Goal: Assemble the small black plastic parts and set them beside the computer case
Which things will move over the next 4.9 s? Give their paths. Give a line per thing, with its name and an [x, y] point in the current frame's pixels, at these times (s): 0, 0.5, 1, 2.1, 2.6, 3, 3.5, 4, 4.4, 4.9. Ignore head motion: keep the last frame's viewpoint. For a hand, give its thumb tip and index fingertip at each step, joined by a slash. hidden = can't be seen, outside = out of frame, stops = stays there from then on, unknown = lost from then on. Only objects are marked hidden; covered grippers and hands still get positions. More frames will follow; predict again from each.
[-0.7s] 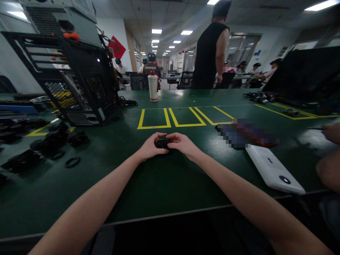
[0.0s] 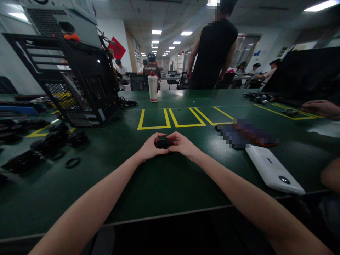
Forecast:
right hand: [169, 150]/[167, 139] [170, 140]/[169, 138] [168, 150]/[165, 139] [167, 143]/[165, 137] [168, 145]/[165, 137] [169, 138]/[167, 139] stops

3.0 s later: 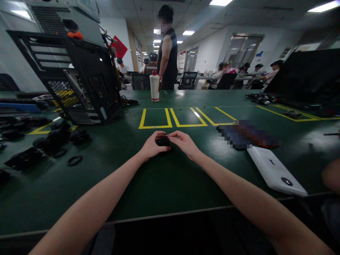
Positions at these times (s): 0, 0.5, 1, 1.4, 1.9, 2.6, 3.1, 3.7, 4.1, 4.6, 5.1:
right hand: [171, 138]/[169, 138] [171, 136]/[166, 137] [172, 135]/[167, 137] [171, 137]/[166, 134] [173, 137]/[167, 134] [170, 139]/[166, 134] [170, 140]/[165, 136] [170, 139]/[165, 135] [169, 139]/[168, 139] [169, 141]/[167, 137] [172, 145]/[168, 137]

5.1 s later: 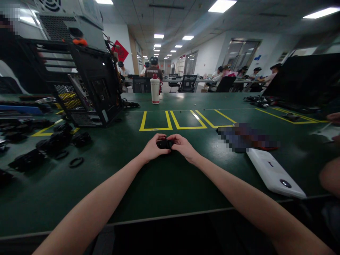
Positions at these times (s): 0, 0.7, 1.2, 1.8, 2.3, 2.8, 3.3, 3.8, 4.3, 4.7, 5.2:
small black plastic assembly: [165, 144] [168, 146] [175, 156] [176, 169] [62, 198] [126, 164] [166, 143] [164, 142] stops
left hand: [170, 151]/[167, 137] [170, 152]/[168, 137] [178, 167]/[179, 144] [188, 178]/[188, 168] [80, 193]/[86, 182] unknown
right hand: [172, 147]/[168, 139] [173, 153]/[169, 142] [181, 163]/[173, 149] [202, 176]/[198, 166] [222, 183]/[218, 175] [204, 179]/[196, 169] [170, 143]/[164, 139] [171, 145]/[168, 137] [171, 143]/[170, 137] [171, 147]/[168, 138] [171, 144]/[168, 136]

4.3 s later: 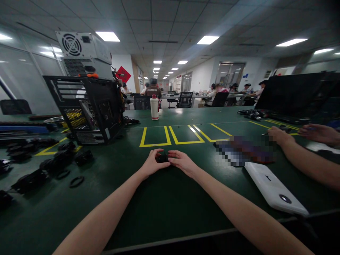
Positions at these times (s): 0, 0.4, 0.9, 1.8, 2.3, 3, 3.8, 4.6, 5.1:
left hand: [168, 164]/[164, 150] [167, 160]/[165, 150] [167, 161]/[167, 151] [167, 161]/[158, 159] stops

